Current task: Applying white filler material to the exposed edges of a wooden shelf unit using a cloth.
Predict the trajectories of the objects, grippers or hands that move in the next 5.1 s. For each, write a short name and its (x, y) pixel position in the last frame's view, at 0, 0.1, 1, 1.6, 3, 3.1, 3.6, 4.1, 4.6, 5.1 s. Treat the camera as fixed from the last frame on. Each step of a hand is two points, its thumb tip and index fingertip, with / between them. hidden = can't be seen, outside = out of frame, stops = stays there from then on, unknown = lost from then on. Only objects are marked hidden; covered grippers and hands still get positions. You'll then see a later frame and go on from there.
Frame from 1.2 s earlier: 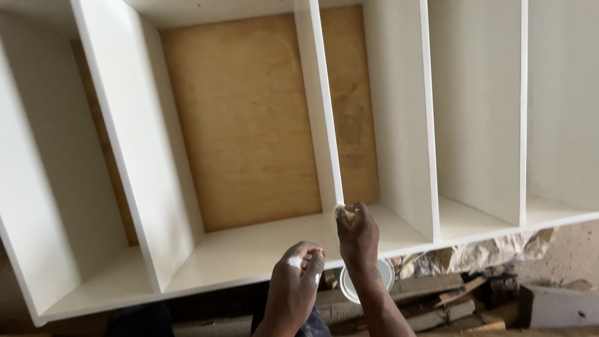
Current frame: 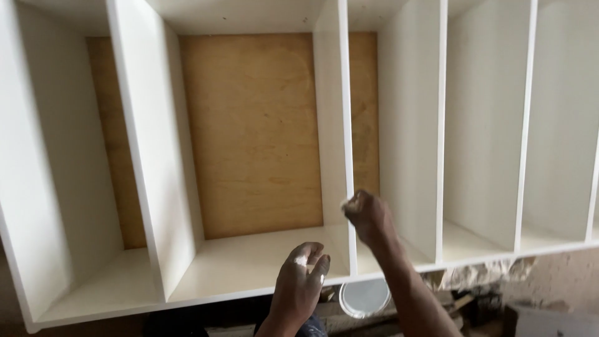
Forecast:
wadded cloth with white filler: (350, 203) (354, 235) (362, 285) (358, 274) (367, 298) (371, 303) (403, 307) (384, 301) (373, 313) outside
open metal can of white filler: (364, 296) (364, 296) (364, 296) (364, 296) (364, 296) (364, 296) (364, 296) (364, 296) (370, 294) outside
left hand: (325, 257)/(322, 247) (325, 264)/(324, 256) (350, 333)/(346, 306) (343, 324)/(340, 297) (370, 314)/(357, 295) (373, 311)/(362, 291) (376, 310)/(358, 293) (356, 297)/(339, 277) (378, 309)/(358, 283) outside
right hand: (350, 207)/(362, 209) (350, 235)/(359, 244) (362, 287)/(362, 284) (356, 273)/(356, 279) (377, 299)/(370, 289) (381, 302)/(376, 293) (409, 306)/(404, 307) (389, 306)/(384, 304) (386, 322)/(383, 309) outside

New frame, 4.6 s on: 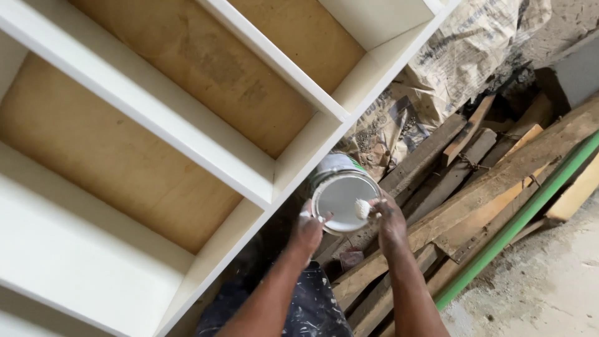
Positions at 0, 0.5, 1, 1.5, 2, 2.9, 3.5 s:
wadded cloth with white filler: (362, 209) (427, 297) (327, 274) (113, 232) (88, 168) (5, 291) (97, 156)
open metal can of white filler: (343, 196) (378, 265) (213, 254) (38, 188) outside outside (84, 182)
left hand: (336, 213)/(314, 200) outside/(313, 248) outside/(28, 315) outside outside outside (59, 228)/(70, 214)
right hand: (375, 210)/(375, 195) (453, 320)/(446, 291) (348, 261)/(330, 200) (139, 168)/(87, 170) (107, 69)/(48, 106) outside/(46, 270) (91, 143)/(88, 147)

